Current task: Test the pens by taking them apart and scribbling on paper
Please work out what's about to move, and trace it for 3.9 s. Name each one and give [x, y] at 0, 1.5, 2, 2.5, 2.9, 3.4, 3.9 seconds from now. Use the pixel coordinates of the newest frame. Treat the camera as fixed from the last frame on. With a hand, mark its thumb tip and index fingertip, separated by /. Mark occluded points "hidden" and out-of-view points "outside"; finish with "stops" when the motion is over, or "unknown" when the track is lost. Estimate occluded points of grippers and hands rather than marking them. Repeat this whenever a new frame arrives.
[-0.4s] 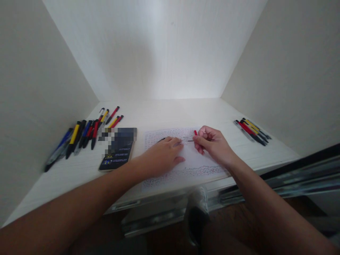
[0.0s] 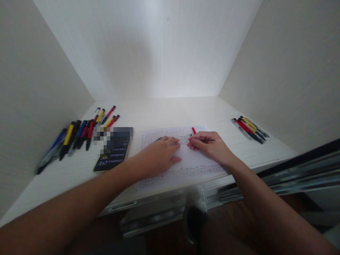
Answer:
thin ink refill: [204, 140] [198, 137] stops

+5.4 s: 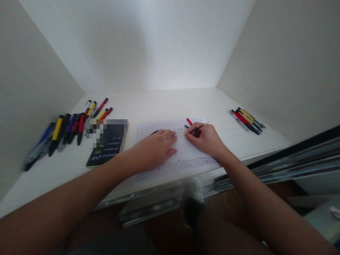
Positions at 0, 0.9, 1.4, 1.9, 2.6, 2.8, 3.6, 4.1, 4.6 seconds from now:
thin ink refill: [195, 130] [198, 140] [197, 157] [196, 158] [203, 143] [207, 123] [172, 133] [174, 134] [174, 136]
black pen grip section: [154, 132] [154, 132] [154, 132] [154, 132] hidden hidden [156, 130] [158, 131] [161, 130]
left hand: [176, 148]/[175, 146] [176, 148]/[176, 143] [176, 150]/[176, 144] [177, 150]/[175, 144] [164, 131]/[163, 132] [158, 130]/[158, 130] [153, 130]/[157, 132] [153, 131]/[159, 133] [159, 130]/[164, 133]
right hand: [187, 134]/[187, 137] [187, 148]/[186, 147] [187, 171]/[182, 171] [188, 171]/[183, 172] [186, 149]/[186, 147] [193, 124]/[190, 122] [169, 128]/[164, 128] [174, 131]/[166, 128] [170, 129]/[164, 129]

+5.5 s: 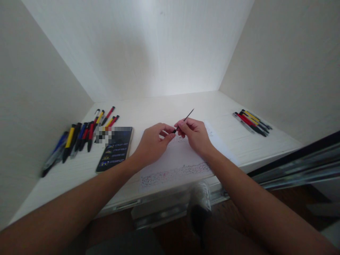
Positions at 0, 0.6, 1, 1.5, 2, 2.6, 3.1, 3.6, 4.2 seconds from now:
thin ink refill: [186, 118] [183, 123] [183, 129] [181, 129] [179, 125] [159, 118] [177, 126] [174, 125] [168, 121]
black pen grip section: [173, 132] [175, 135] [179, 137] [179, 137] [176, 136] [158, 129] [172, 131] [169, 131] [166, 130]
left hand: [173, 134]/[175, 132] [176, 137]/[178, 135] [179, 144]/[182, 140] [181, 146]/[182, 138] [178, 143]/[182, 134] [162, 135]/[162, 133] [175, 138]/[174, 138] [174, 135]/[173, 136] [175, 135]/[170, 135]
right hand: [178, 121]/[176, 129] [176, 123]/[172, 128] [184, 120]/[184, 110] [180, 123]/[178, 118] [191, 114]/[190, 105] [191, 132]/[185, 129] [186, 135]/[178, 136] [185, 135]/[178, 135] [184, 133]/[179, 132]

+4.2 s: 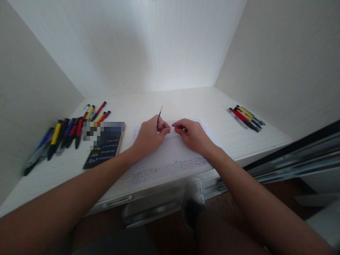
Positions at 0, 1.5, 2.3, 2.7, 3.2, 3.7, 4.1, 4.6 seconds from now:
red pen barrel: hidden hidden [186, 119] [183, 127] stops
right hand: [177, 129]/[172, 127] [177, 127]/[177, 126] [187, 120]/[182, 120] [185, 128]/[178, 127] [184, 131]/[178, 130] stops

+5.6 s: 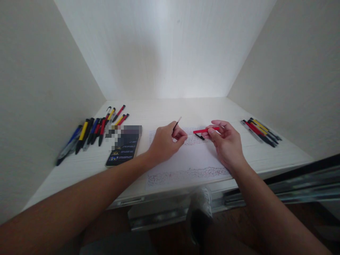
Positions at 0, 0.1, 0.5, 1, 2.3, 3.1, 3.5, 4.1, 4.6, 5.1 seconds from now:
thin ink refill: [176, 124] [175, 123] [174, 122] [173, 122] [173, 123] [184, 133] [185, 136] [182, 139] hidden hidden
red pen barrel: [202, 131] [202, 131] [201, 132] [198, 134] [193, 139] [203, 131] [201, 133] [194, 138] [199, 133] [198, 136]
black pen grip section: [173, 132] [172, 131] [171, 130] [171, 129] [171, 131] hidden hidden [179, 137] [183, 128] [181, 133]
left hand: [185, 137]/[179, 138] [185, 136]/[177, 138] [185, 134]/[175, 137] [183, 133]/[175, 136] [188, 131]/[176, 138] [181, 134]/[176, 142] [181, 137]/[175, 145] [181, 135]/[182, 132] [179, 128]/[179, 129] [176, 127]/[173, 137]
right hand: [207, 129]/[211, 124] [207, 129]/[210, 126] [206, 131]/[208, 129] [202, 135]/[206, 132] [195, 142]/[196, 140] [207, 134]/[202, 132] [207, 133]/[202, 134] [198, 139]/[197, 137] [202, 136]/[206, 132] [202, 138]/[204, 136]

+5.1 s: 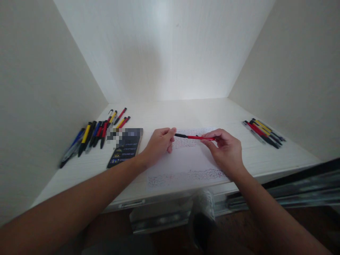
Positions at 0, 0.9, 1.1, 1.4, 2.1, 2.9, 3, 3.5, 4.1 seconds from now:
red pen barrel: [198, 137] [198, 137] [197, 138] [198, 138] [196, 139] [200, 139] [200, 137] [200, 140] [201, 144]
black pen grip section: [181, 135] [185, 133] [186, 133] [186, 134] [186, 135] [188, 135] [186, 132] [187, 134] [190, 140]
left hand: [176, 129]/[173, 139] [182, 133]/[183, 134] [183, 131]/[182, 135] [183, 132]/[181, 135] [182, 134]/[181, 136] [184, 133]/[181, 134] [183, 131]/[180, 133] [184, 133]/[181, 133] [188, 142]/[186, 143]
right hand: [202, 139]/[205, 138] [204, 135]/[202, 136] [202, 136]/[200, 137] [200, 140]/[198, 142] [200, 141]/[201, 150] [200, 140]/[201, 146] [200, 140]/[201, 141] [200, 141]/[201, 149] [202, 143]/[202, 154]

